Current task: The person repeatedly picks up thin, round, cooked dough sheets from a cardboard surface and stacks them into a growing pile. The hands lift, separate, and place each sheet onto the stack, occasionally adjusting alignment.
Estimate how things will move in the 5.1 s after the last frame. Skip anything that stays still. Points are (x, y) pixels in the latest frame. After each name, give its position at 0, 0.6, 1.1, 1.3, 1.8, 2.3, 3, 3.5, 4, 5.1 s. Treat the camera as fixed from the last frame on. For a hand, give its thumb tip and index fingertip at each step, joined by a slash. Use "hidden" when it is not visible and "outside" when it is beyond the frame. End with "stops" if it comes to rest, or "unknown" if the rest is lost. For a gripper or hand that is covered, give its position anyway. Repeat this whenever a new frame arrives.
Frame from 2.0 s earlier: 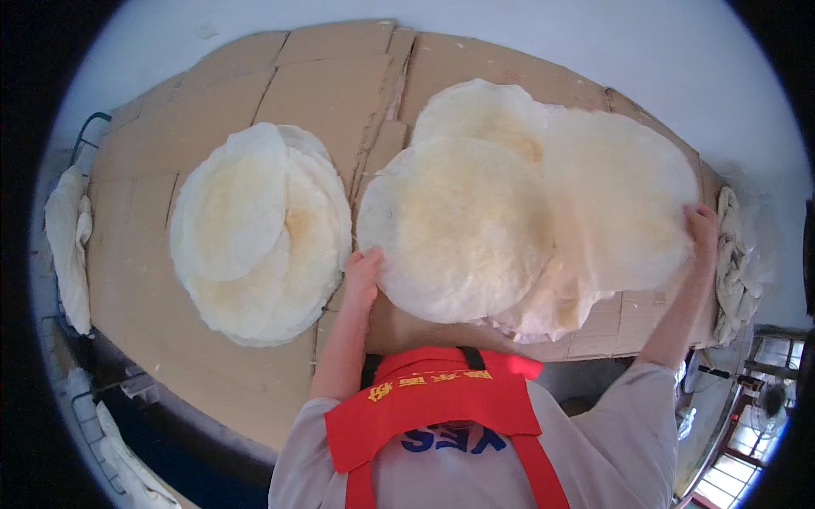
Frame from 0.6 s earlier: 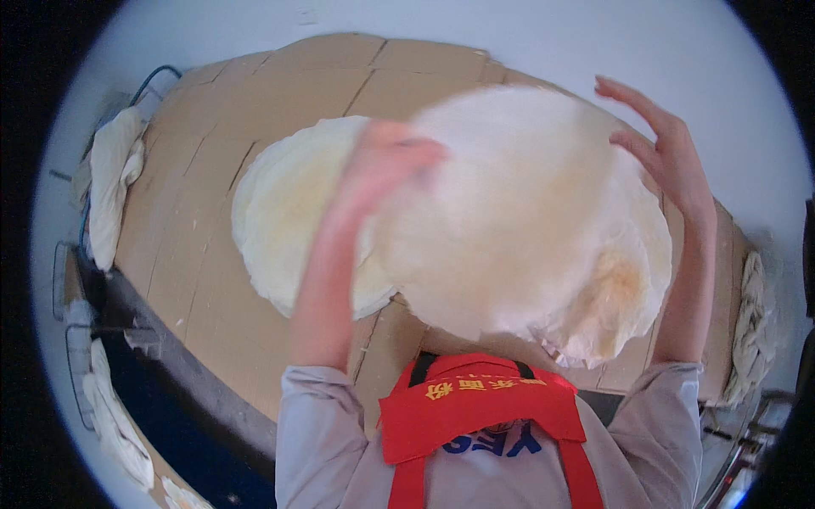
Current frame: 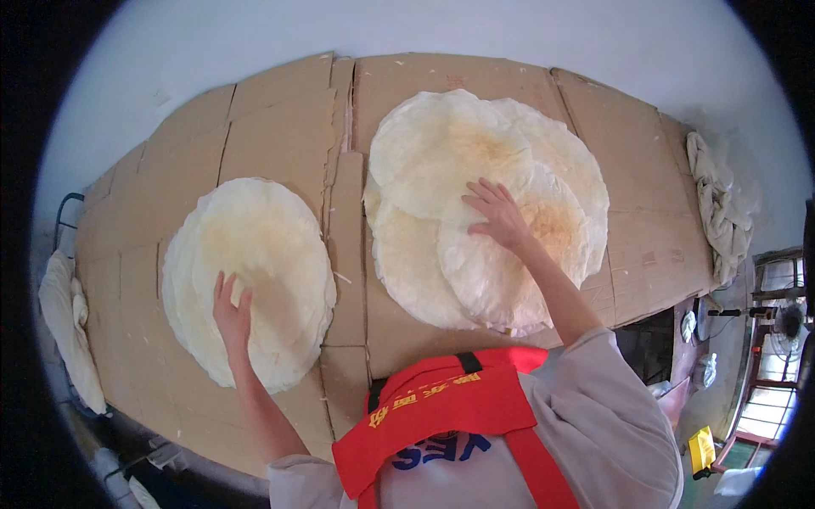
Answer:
thin round dough sheet: hidden hidden (383, 296) (406, 297) (441, 263) (202, 328) (203, 298) (203, 298) hidden hidden
thin round dough sheet: (451, 155) (433, 132) (434, 237) (485, 212) (614, 230) (606, 154) (219, 217) (265, 270) stops
thin round dough sheet: (514, 248) (514, 248) (514, 248) (514, 248) (514, 248) (514, 248) (514, 248) (514, 248) (500, 243) (491, 246)
left hand: (246, 292)/(231, 275) (389, 268)/(386, 245) (365, 293)/(364, 283) (369, 295)/(370, 287) (356, 255)/(359, 247) (195, 355)/(194, 352) (193, 407)/(182, 402) (299, 288)/(280, 255) (327, 268)/(323, 247) (415, 266)/(425, 269)
right hand: (479, 224)/(472, 197) (491, 136)/(486, 132) (450, 246)/(446, 245) (571, 194)/(565, 187) (673, 207)/(674, 207) (641, 90)/(643, 97) (279, 267)/(265, 261) (363, 298)/(345, 291) (530, 185)/(535, 164) (451, 306)/(458, 272)

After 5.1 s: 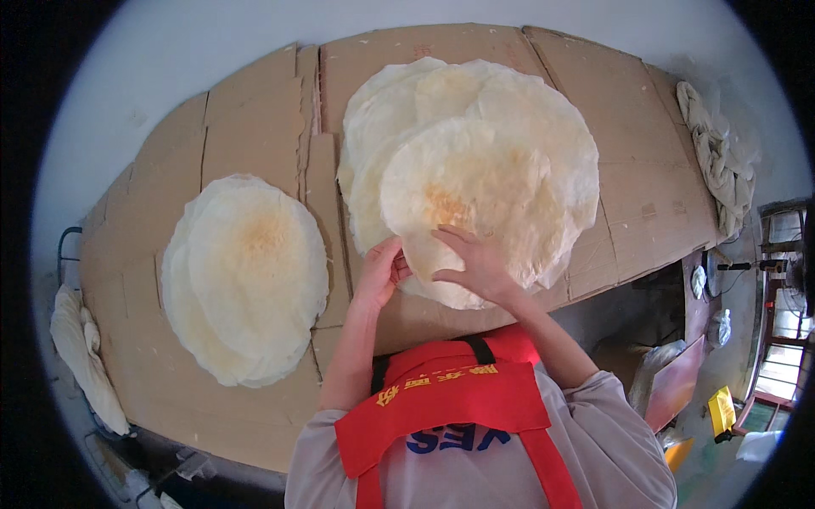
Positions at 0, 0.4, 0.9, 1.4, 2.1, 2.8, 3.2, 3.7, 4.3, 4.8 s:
thin round dough sheet: hidden hidden (423, 234) (445, 247) (466, 208) (243, 154) (168, 259) (209, 252) (211, 260) (211, 260)
thin round dough sheet: (471, 206) (471, 202) (473, 196) (504, 190) (700, 159) (533, 160) (522, 155) (525, 156) (523, 157) (564, 108)
left hand: (397, 236)/(408, 239) (410, 245)/(417, 247) (396, 245)/(399, 247) (390, 227)/(385, 232) (386, 224)/(385, 223) (169, 154)/(171, 144) (209, 288)/(201, 262) (257, 268)/(248, 250) (412, 219)/(416, 209) (466, 190)/(469, 174)
right hand: (438, 274)/(442, 238) (419, 267)/(430, 231) (492, 213)/(486, 215) (554, 217)/(548, 210) (670, 183)/(668, 169) (528, 235)/(525, 207) (517, 226)/(509, 208) (524, 227)/(532, 201) (533, 183)/(538, 171) (543, 129)/(541, 122)

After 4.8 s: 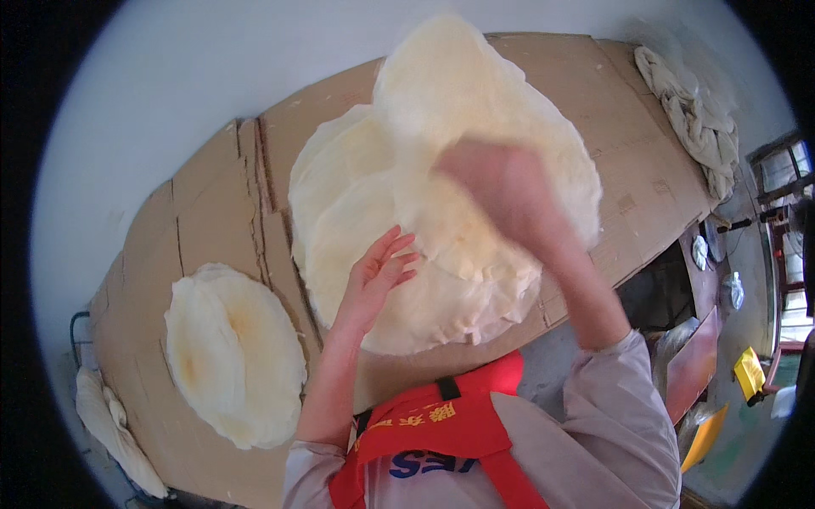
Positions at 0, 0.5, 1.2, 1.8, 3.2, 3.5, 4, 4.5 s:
thin round dough sheet: (484, 140) (430, 249) (422, 247) (539, 210) (169, 275) (239, 315) stops
thin round dough sheet: hidden hidden hidden (407, 263) (407, 263) (407, 263) (418, 253) (275, 242)
left hand: (397, 258)/(402, 236) (364, 293)/(366, 294) (347, 265)/(317, 238) (390, 269)/(358, 241) (156, 374)/(143, 360) (259, 403)/(239, 378) (320, 282)/(313, 249) (201, 315)/(203, 301)
right hand: (455, 180)/(454, 170) (439, 258)/(436, 264) (398, 223)/(396, 222) (584, 153)/(583, 156) (109, 280)/(98, 272) (313, 235)/(293, 227) (453, 198)/(456, 174) (248, 167)/(195, 137)

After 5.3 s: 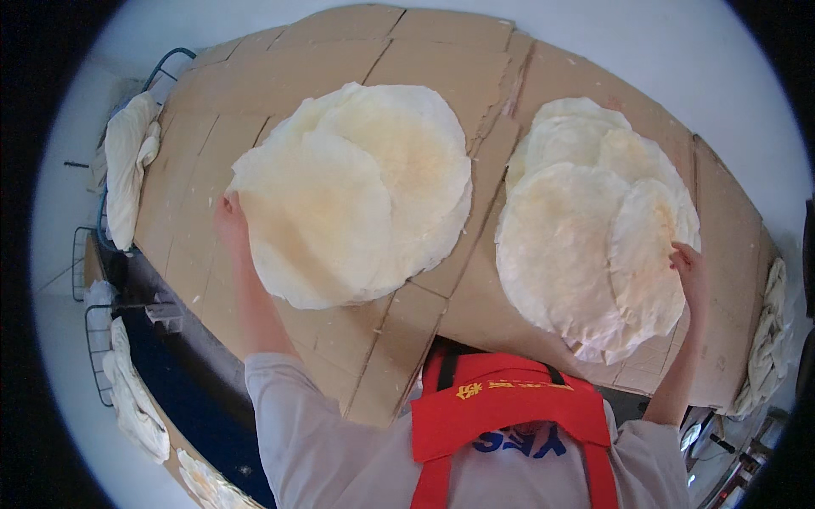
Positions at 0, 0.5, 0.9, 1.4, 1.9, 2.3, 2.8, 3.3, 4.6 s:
thin round dough sheet: (649, 255) (647, 248) (644, 258) (645, 254) (742, 234) (575, 250) (581, 245) (592, 245) (691, 167)
thin round dough sheet: hidden hidden hidden hidden hidden hidden hidden (531, 268) (572, 250)
left hand: (239, 194)/(229, 197) (356, 196)/(335, 178) (489, 223)/(495, 208) (609, 235)/(610, 238) (577, 246)/(583, 252) (528, 254)/(538, 253) (543, 262)/(544, 258) (520, 265)/(519, 259) (513, 266)/(517, 254)
right hand: (675, 257)/(674, 246) (652, 308)/(663, 290) (613, 285)/(633, 263) (627, 273)/(642, 253) (768, 265)/(771, 248) (608, 281)/(626, 257) (547, 292)/(559, 269) (603, 272)/(603, 272) (684, 143)/(678, 121)

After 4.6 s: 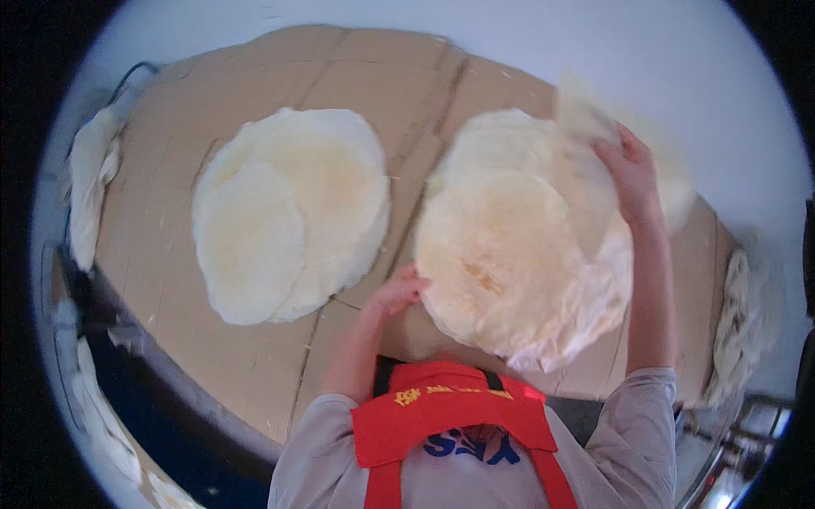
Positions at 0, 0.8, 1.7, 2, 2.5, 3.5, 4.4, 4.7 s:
thin round dough sheet: (611, 165) (255, 159) (255, 159) (255, 159) (255, 159) hidden hidden hidden
thin round dough sheet: (497, 261) (516, 256) (457, 300) (455, 300) (475, 260) (320, 103) (332, 124) (336, 131)
thin round dough sheet: hidden hidden (510, 246) (511, 245) (601, 235) (677, 250) (285, 216) (275, 229)
left hand: (435, 280)/(442, 268) (452, 293)/(461, 278) (426, 285)/(431, 277) (421, 255)/(427, 265) (402, 258)/(406, 264) (303, 164)/(316, 143) (216, 237)/(198, 230) (297, 257)/(268, 222)
right hand: (602, 141)/(597, 120) (417, 206)/(429, 173) (496, 271)/(499, 262) (481, 260)/(486, 261) (652, 262)/(651, 268) (717, 225)/(714, 226) (391, 45)/(377, 21) (563, 204)/(561, 189)

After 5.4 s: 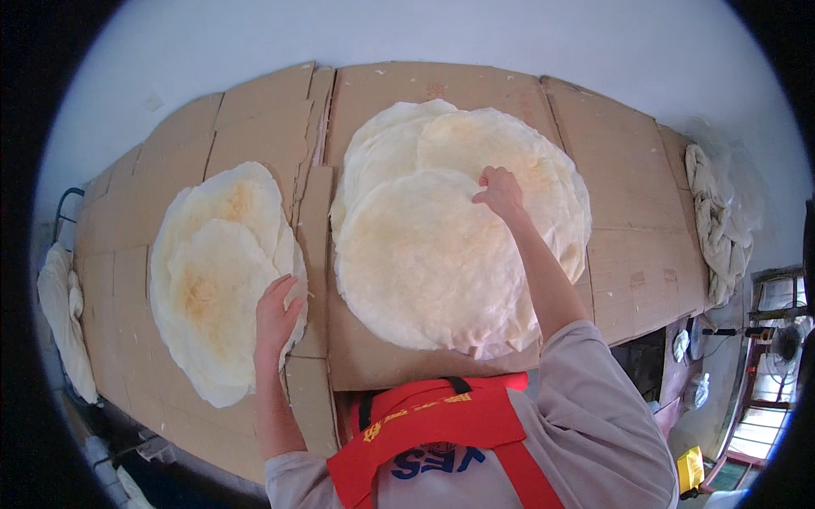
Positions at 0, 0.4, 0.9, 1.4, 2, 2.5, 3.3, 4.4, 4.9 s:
thin round dough sheet: (433, 258) (436, 275) (450, 288) (470, 272) (489, 181) (454, 255) (591, 219) (214, 288) (214, 288)
thin round dough sheet: hidden hidden hidden hidden hidden hidden (441, 286) (433, 301) (418, 297)
left hand: (299, 301)/(293, 279) (328, 317)/(327, 303) (380, 277)/(399, 260) (395, 288)/(408, 284) (418, 265)/(436, 257) (397, 299)/(407, 294) (363, 297)/(365, 290) (367, 317)/(378, 311) (264, 322)/(259, 314)
right hand: (479, 198)/(488, 181) (453, 248)/(458, 239) (565, 330)/(573, 327) (441, 323)/(445, 299) (521, 250)/(500, 235) (447, 327)/(444, 311) (659, 198)/(659, 205) (352, 264)/(350, 241) (319, 249)/(324, 227)

